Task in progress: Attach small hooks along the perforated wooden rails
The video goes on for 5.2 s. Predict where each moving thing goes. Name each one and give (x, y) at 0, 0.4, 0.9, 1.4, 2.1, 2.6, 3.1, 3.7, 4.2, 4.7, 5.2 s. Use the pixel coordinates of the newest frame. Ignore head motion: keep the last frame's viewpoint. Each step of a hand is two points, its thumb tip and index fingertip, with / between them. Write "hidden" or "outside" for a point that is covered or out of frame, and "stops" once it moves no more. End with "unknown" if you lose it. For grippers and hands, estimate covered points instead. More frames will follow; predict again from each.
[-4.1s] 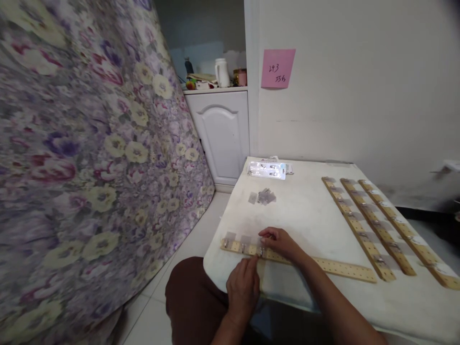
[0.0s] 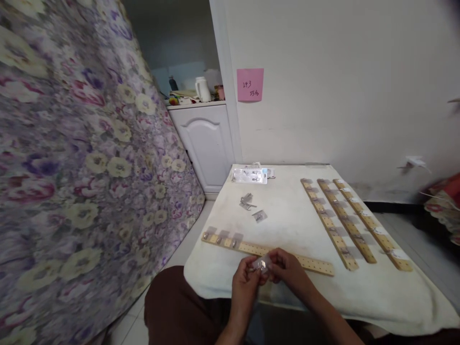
clear adhesive hook: (262, 265) (252, 253) (251, 246) stops
left hand: (261, 268)/(257, 260) (252, 261)/(247, 251) (249, 270)/(252, 259) (245, 273)/(248, 256) stops
right hand: (267, 266)/(266, 261) (260, 247)/(256, 246) (255, 241)/(252, 241) (255, 240)/(251, 241) (254, 240)/(250, 240) (253, 240)/(250, 238) (252, 247)/(251, 239) stops

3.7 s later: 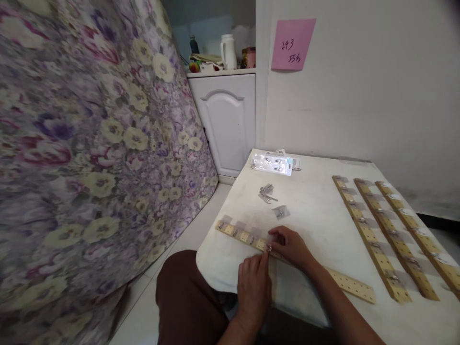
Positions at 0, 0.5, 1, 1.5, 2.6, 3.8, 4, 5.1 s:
clear adhesive hook: (282, 212) (282, 212) (282, 212) (282, 212) (281, 210) (304, 245) (300, 252) (288, 252)
left hand: (261, 274)/(268, 251) (261, 275)/(268, 253) (261, 275)/(267, 252) (261, 275)/(268, 253) (258, 274)/(267, 258) (264, 280)/(275, 271) (273, 289)/(285, 279) (274, 283)/(287, 261)
right hand: (271, 245)/(270, 235) (271, 246)/(271, 236) (271, 246)/(271, 236) (271, 246)/(271, 237) (290, 218)/(288, 215) (301, 233)/(303, 240) (297, 242)/(295, 245) (289, 243)/(285, 242)

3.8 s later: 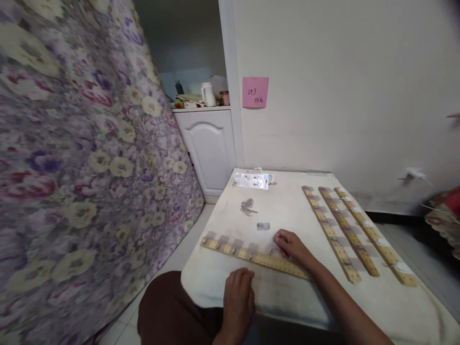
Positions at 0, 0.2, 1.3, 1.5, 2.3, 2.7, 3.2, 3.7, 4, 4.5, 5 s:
clear adhesive hook: (277, 248) (275, 255) (267, 258) stops
clear adhesive hook: (263, 226) (263, 226) (263, 226) (263, 226) (263, 226) (263, 226) (263, 226) (263, 226) (263, 227) (266, 228) (285, 254)
left hand: (247, 288)/(256, 277) (254, 294)/(264, 283) (257, 290)/(266, 266) (257, 288)/(266, 266) (258, 287)/(266, 266) (258, 286)/(266, 266) (257, 287)/(266, 267) (256, 288)/(265, 270) (255, 287)/(265, 275) (256, 286)/(266, 276) (269, 279)/(273, 274)
right hand: (275, 238)/(277, 244) (271, 246)/(271, 250) (268, 249)/(265, 250) (268, 250)/(265, 250) (268, 254)/(265, 250) (267, 257)/(264, 248) (267, 256)/(263, 248) (275, 234)/(274, 233) (267, 228)/(268, 222) (271, 228)/(272, 230) (294, 252)/(292, 245)

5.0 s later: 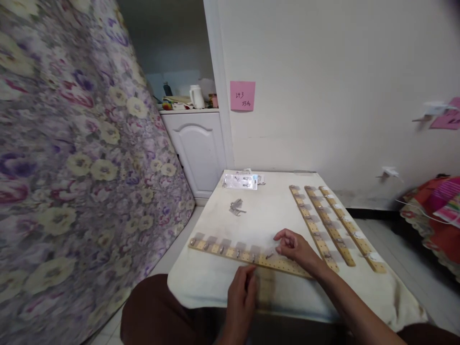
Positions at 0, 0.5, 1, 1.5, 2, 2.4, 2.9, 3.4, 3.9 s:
clear adhesive hook: (272, 252) (270, 272) (268, 272) (274, 263) stops
left hand: (253, 276)/(257, 271) (265, 268)/(265, 283) (264, 272)/(265, 285) (268, 286)/(273, 285) (265, 288)/(271, 274) (266, 289)/(272, 268) (267, 286)/(272, 267) (265, 284)/(272, 267) (267, 273)/(273, 272)
right hand: (277, 249)/(276, 242) (273, 264)/(275, 260) (273, 262)/(275, 265) (274, 252)/(277, 256) stops

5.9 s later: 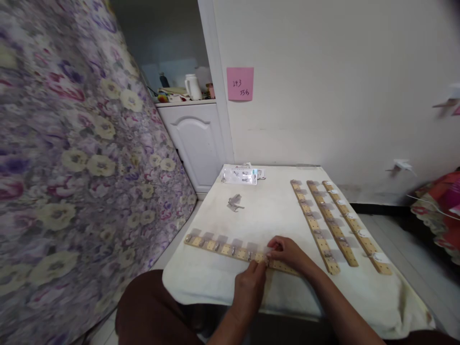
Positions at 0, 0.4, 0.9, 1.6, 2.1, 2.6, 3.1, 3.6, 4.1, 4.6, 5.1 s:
clear adhesive hook: hidden hidden (233, 207) (260, 224) (292, 256) (291, 259) (288, 261) stops
left hand: (260, 271)/(266, 267) (262, 273)/(264, 281) (265, 284)/(265, 287) (261, 278)/(263, 285) (270, 288)/(267, 300) (276, 293)/(284, 275) (274, 291)/(283, 270) stops
right hand: (269, 256)/(269, 249) (276, 244)/(274, 246) (248, 217)/(243, 214) (268, 222)/(267, 221) (296, 249)/(288, 242) (290, 251)/(281, 247) (289, 250)/(281, 248) (289, 251)/(281, 249) (289, 251)/(282, 249) (290, 251)/(282, 249) (288, 258)/(282, 251)

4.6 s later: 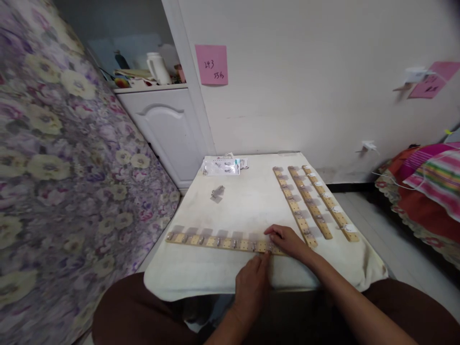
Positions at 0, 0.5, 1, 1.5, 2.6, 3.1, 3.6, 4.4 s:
clear adhesive hook: hidden hidden hidden hidden (215, 191) (219, 194) (257, 213) (274, 262)
right hand: (272, 236)/(265, 235) (271, 243)/(265, 237) (270, 244)/(265, 235) (280, 224)/(276, 223) (231, 200)/(225, 196) (226, 192)/(223, 194) (263, 213)/(258, 215) (283, 260)/(268, 254)

